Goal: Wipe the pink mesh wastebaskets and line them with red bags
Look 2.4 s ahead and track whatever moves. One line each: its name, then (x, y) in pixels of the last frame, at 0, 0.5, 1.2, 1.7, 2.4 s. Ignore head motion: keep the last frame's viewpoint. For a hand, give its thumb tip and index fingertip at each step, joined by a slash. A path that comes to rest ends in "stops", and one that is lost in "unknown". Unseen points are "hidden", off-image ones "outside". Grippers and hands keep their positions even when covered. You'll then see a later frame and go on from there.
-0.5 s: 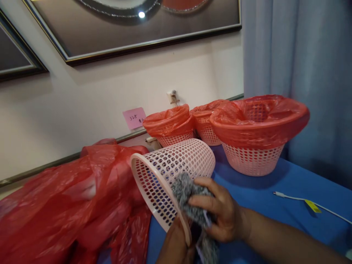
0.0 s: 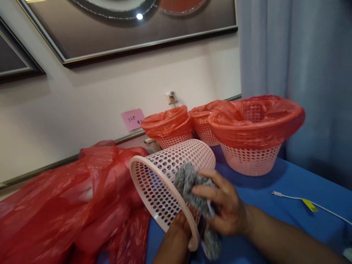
gray cleaning cloth: (196, 198) (194, 189) (208, 173) (193, 191) (188, 210)
right hand: (204, 202)/(193, 185) (201, 192)/(191, 178) (211, 171)/(204, 156) (203, 200)/(193, 184) (198, 231)/(182, 217)

